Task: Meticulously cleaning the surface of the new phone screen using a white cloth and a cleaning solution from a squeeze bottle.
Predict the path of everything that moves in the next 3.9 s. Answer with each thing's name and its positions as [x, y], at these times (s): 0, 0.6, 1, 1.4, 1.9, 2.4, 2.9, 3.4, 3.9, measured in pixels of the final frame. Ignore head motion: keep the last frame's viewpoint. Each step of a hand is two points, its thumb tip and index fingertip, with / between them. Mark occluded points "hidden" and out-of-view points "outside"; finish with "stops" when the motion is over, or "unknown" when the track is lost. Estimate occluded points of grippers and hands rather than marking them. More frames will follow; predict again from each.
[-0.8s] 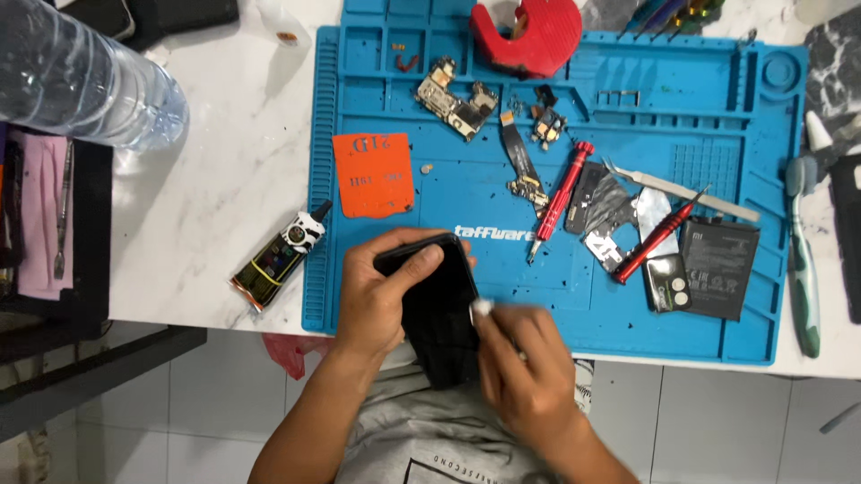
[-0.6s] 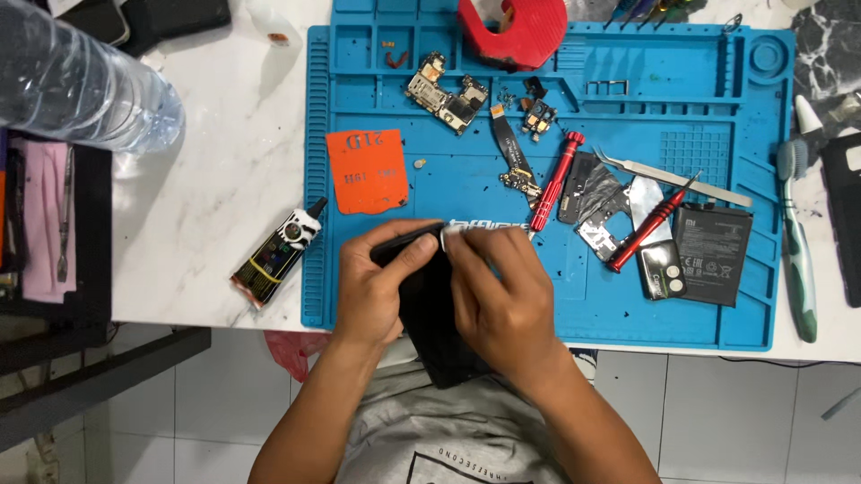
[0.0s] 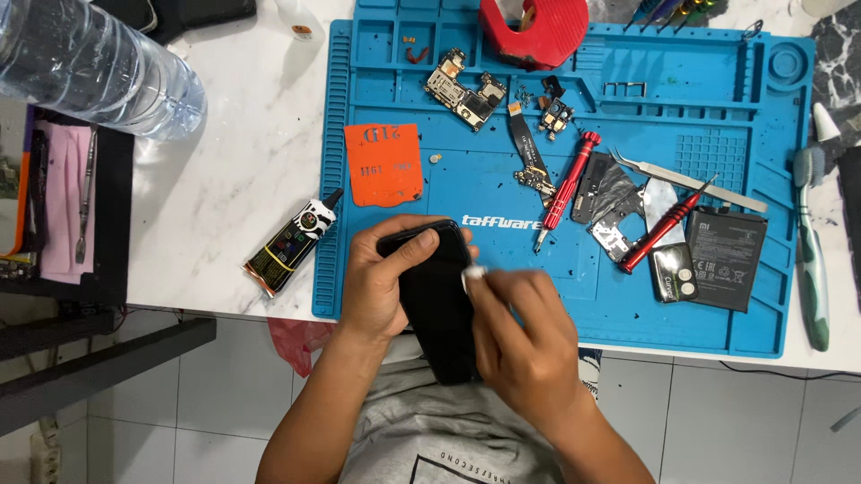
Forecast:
black phone screen: [436, 301] [435, 301] [439, 291] [442, 288] [439, 291] [441, 296] [444, 283] [478, 288] [528, 334]
small white cloth: [474, 274] [469, 276] [493, 321] [475, 257] [458, 228] [461, 225] [542, 336] [586, 294] [627, 260]
left hand: [436, 236]/[449, 229] [431, 237]/[444, 228] [434, 233]/[445, 223] [442, 228]/[451, 217] [440, 229]/[443, 214] [448, 231]/[449, 214] [395, 227]/[401, 209] [391, 268]/[396, 239] [452, 410]/[435, 370]
right hand: [479, 294]/[473, 277] [474, 299]/[469, 281] [496, 342]/[493, 325] [477, 282]/[474, 260] [468, 250]/[460, 231] [470, 233]/[455, 231] [551, 358]/[544, 339] [564, 317]/[596, 288] [623, 280]/[629, 243]

